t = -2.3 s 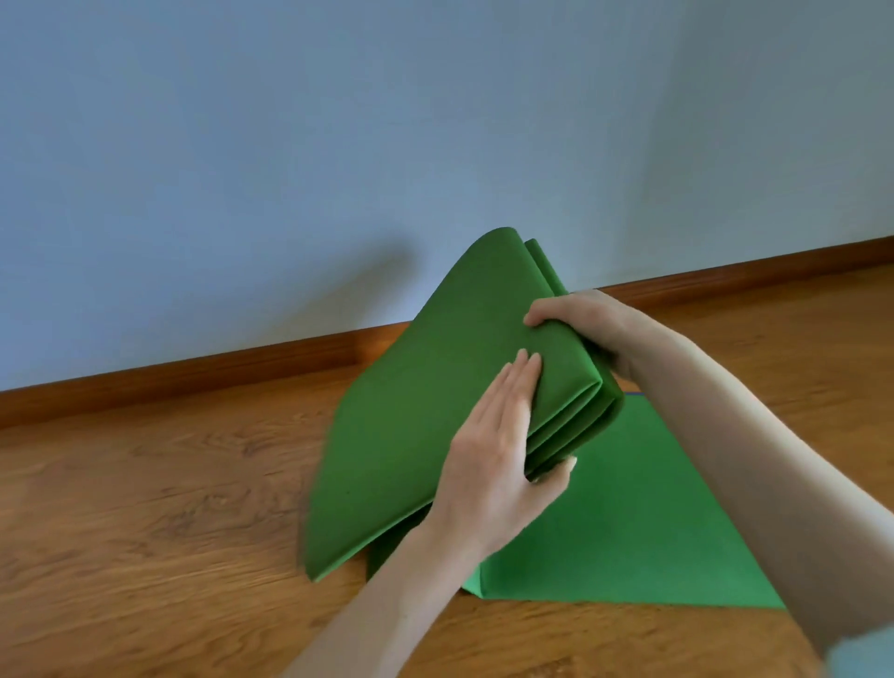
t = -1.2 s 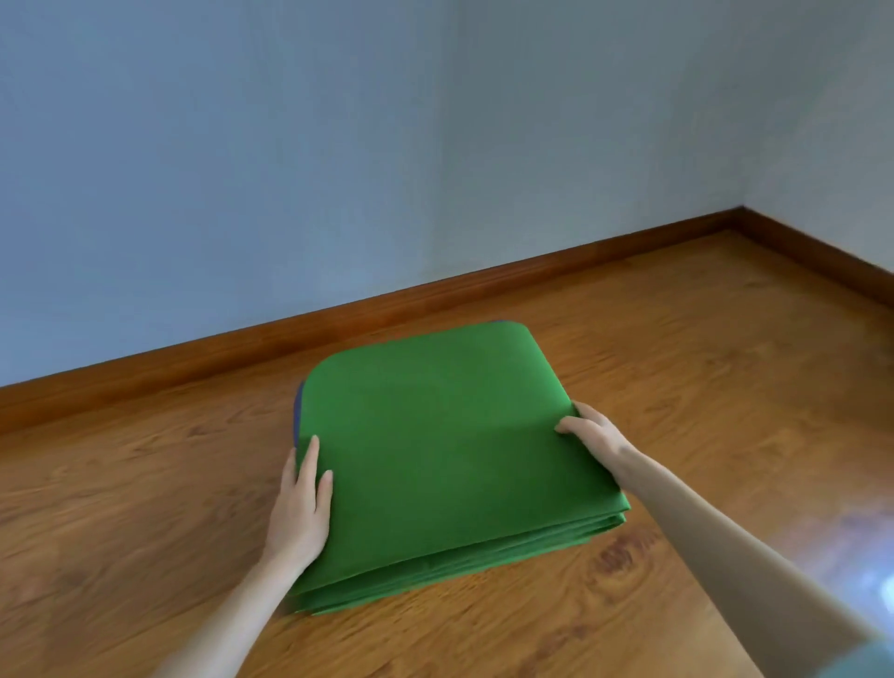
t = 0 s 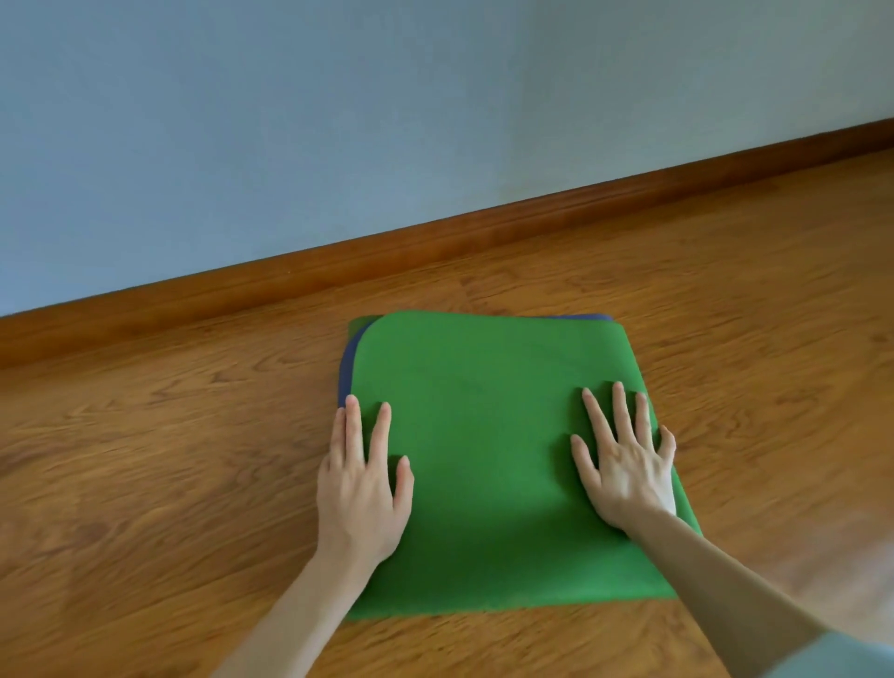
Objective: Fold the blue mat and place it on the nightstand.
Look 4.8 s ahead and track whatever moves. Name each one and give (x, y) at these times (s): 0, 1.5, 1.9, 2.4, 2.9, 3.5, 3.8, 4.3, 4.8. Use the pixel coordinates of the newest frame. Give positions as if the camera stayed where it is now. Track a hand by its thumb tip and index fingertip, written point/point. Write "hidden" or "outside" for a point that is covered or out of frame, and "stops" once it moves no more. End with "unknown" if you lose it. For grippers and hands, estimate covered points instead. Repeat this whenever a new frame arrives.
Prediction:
green folding mat with blue underside: (496, 454) (497, 447) (499, 441) (445, 460) (409, 602) (416, 534) (414, 512) (409, 437) (409, 481)
left hand: (403, 457)/(379, 413) (452, 652)/(482, 515) (412, 597)/(474, 490) (392, 526)/(402, 340) (391, 622)/(366, 298) (389, 458)/(321, 314) (398, 452)/(327, 312) (383, 457)/(337, 331) (345, 566)/(336, 397)
right hand: (578, 437)/(590, 390) (553, 610)/(509, 502) (522, 563)/(491, 454) (510, 530)/(474, 345) (424, 567)/(402, 316) (400, 484)/(435, 310) (398, 458)/(448, 322) (406, 436)/(451, 320) (425, 535)/(441, 379)

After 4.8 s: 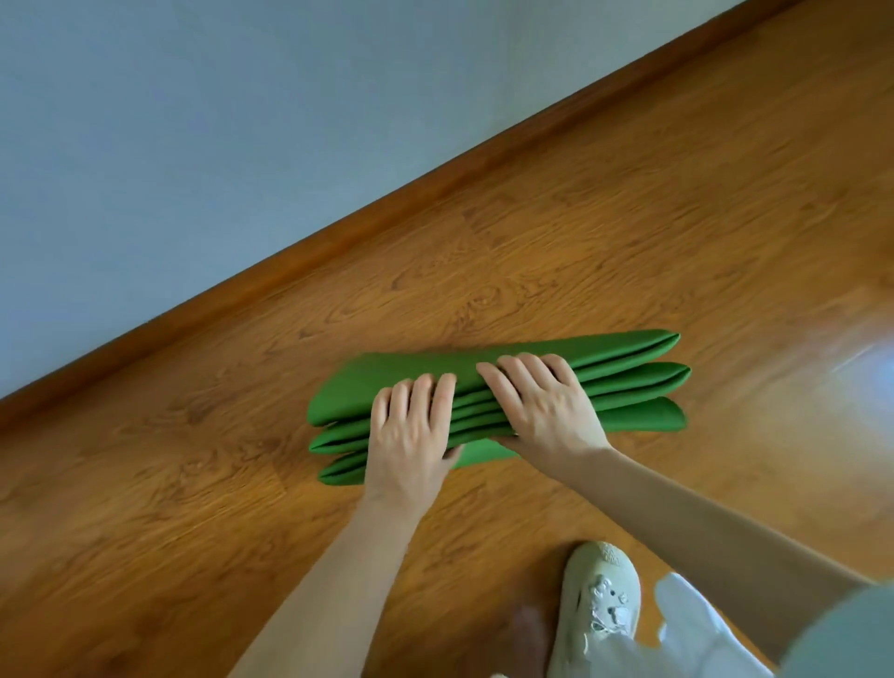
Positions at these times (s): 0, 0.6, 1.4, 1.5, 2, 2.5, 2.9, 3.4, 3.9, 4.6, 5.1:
green folding mat with blue underside: (482, 412) (569, 537) hidden hidden hidden hidden hidden hidden hidden hidden hidden
left hand: (459, 451)/(438, 381) (487, 612)/(519, 520) unknown
right hand: (492, 432)/(490, 362) (627, 572)/(607, 514) unknown

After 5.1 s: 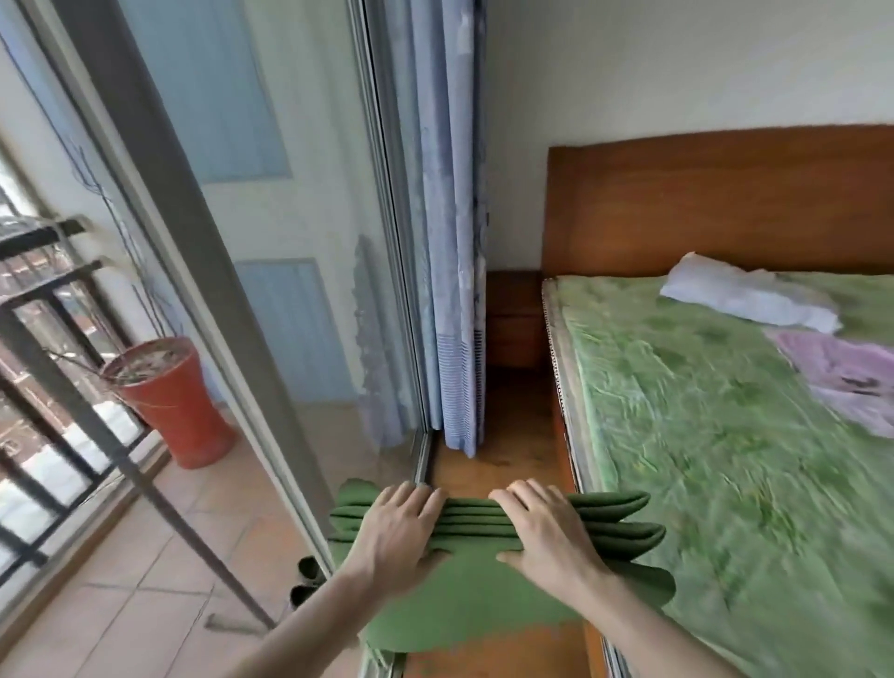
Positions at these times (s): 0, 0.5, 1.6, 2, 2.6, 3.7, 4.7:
green folding mat with blue underside: (478, 570) (500, 447) (506, 272) (521, 261) (546, 227) (511, 212) (504, 217)
left hand: (453, 569)/(445, 507) (488, 465)/(482, 424) (505, 286)/(509, 269) (519, 279)/(524, 266) (541, 244)/(542, 232) (506, 226)/(506, 218) (495, 243)/(496, 239)
right hand: (497, 595)/(493, 515) (519, 447)/(516, 405) (523, 290)/(528, 270) (535, 283)/(540, 267) (554, 246)/(557, 230) (520, 230)/(517, 220) (513, 242)/(506, 237)

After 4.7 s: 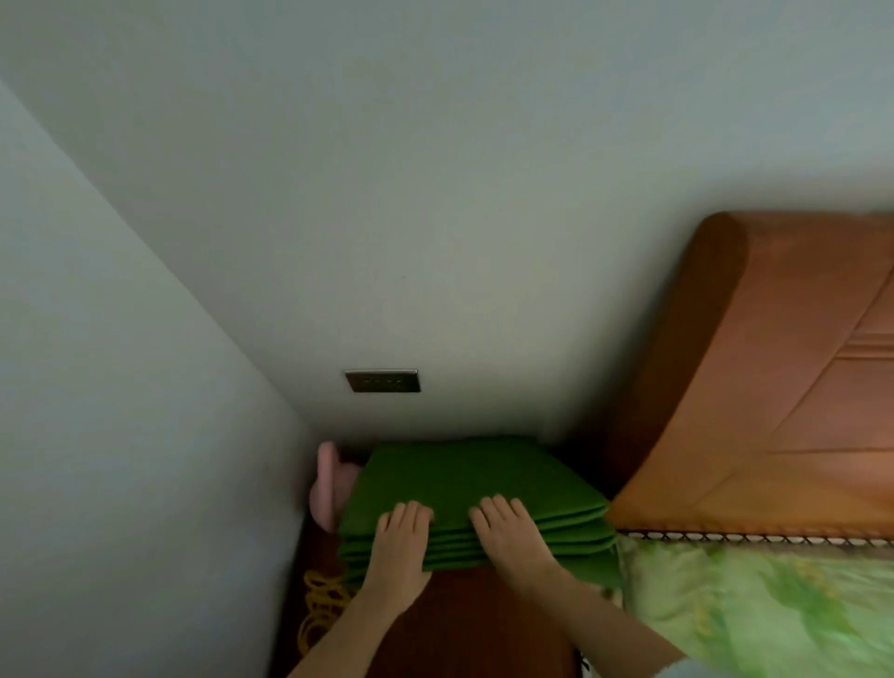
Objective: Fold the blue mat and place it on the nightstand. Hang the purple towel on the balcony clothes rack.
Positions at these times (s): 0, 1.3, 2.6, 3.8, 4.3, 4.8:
green folding mat with blue underside: (468, 503) (466, 528) (478, 642) hidden hidden hidden
left hand: (436, 575)/(439, 529) (426, 620)/(451, 577) (587, 664)/(612, 659) unknown
right hand: (502, 554)/(476, 505) (493, 645)/(480, 601) outside unknown

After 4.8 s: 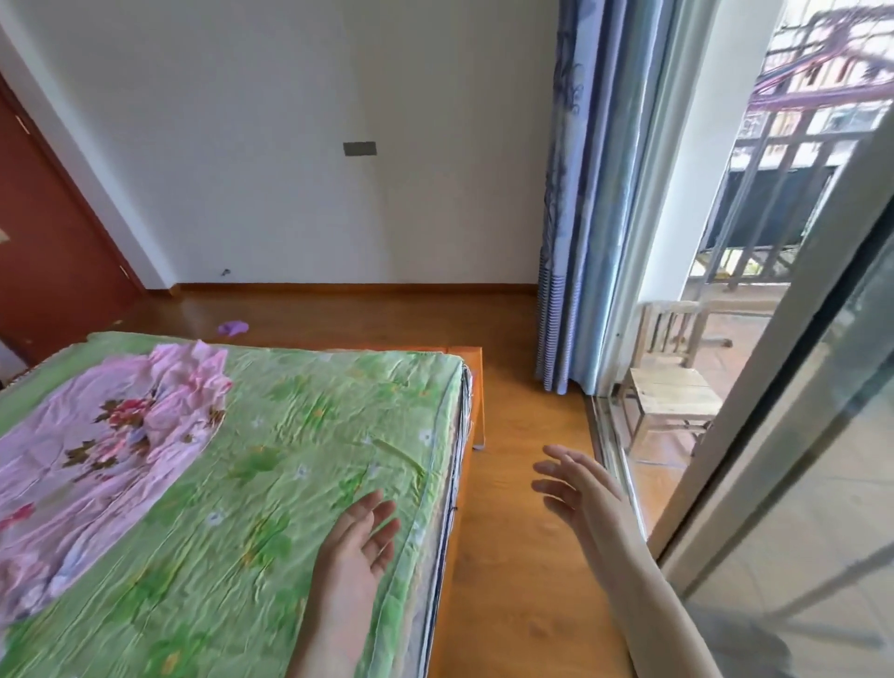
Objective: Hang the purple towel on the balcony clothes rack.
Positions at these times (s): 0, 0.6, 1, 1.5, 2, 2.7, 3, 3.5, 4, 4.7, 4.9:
left hand: (370, 516)/(386, 497) (480, 360)/(489, 349) (489, 256)/(498, 249) (505, 231)/(512, 225) (497, 216)/(502, 212) (432, 188)/(432, 184) (404, 197)/(407, 195) (364, 185)/(365, 185) (312, 195)/(313, 193) (203, 185)/(205, 183) (190, 188)/(192, 189)
right hand: (556, 456)/(539, 450) (590, 356)/(579, 352) (593, 267)/(586, 263) (586, 229)/(580, 227) (564, 202)/(558, 201) (476, 175)/(470, 176) (444, 181)/(438, 182) (391, 170)/(386, 171) (339, 180)/(335, 181) (243, 169)/(238, 171) (221, 174)/(216, 176)

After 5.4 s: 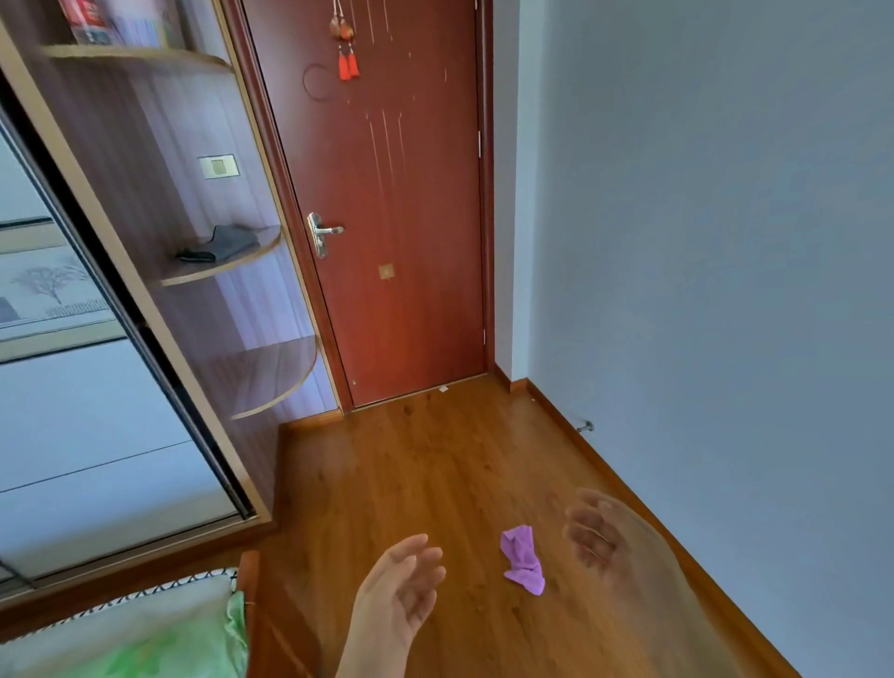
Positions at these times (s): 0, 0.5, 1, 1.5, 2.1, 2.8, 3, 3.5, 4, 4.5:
small purple towel: (522, 559) (522, 559) (522, 559) (522, 559) (522, 559) (522, 559) (522, 559) (522, 559) (524, 555) (538, 492)
left hand: (410, 548)/(430, 543) (407, 389)/(419, 387) (456, 338)/(464, 336) (516, 332)/(525, 329) (533, 345)/(539, 345) (523, 443)/(531, 446) (513, 474)/(519, 479) (512, 524)/(514, 531) (496, 529)/(499, 535) (515, 498)/(518, 505)
right hand: (594, 499)/(573, 498) (520, 388)/(507, 385) (531, 367)/(522, 361) (571, 350)/(564, 343) (567, 375)/(565, 369) (546, 482)/(548, 476) (534, 512)/(534, 513) (530, 554)/(531, 561) (526, 572)/(526, 574) (542, 498)/(543, 498)

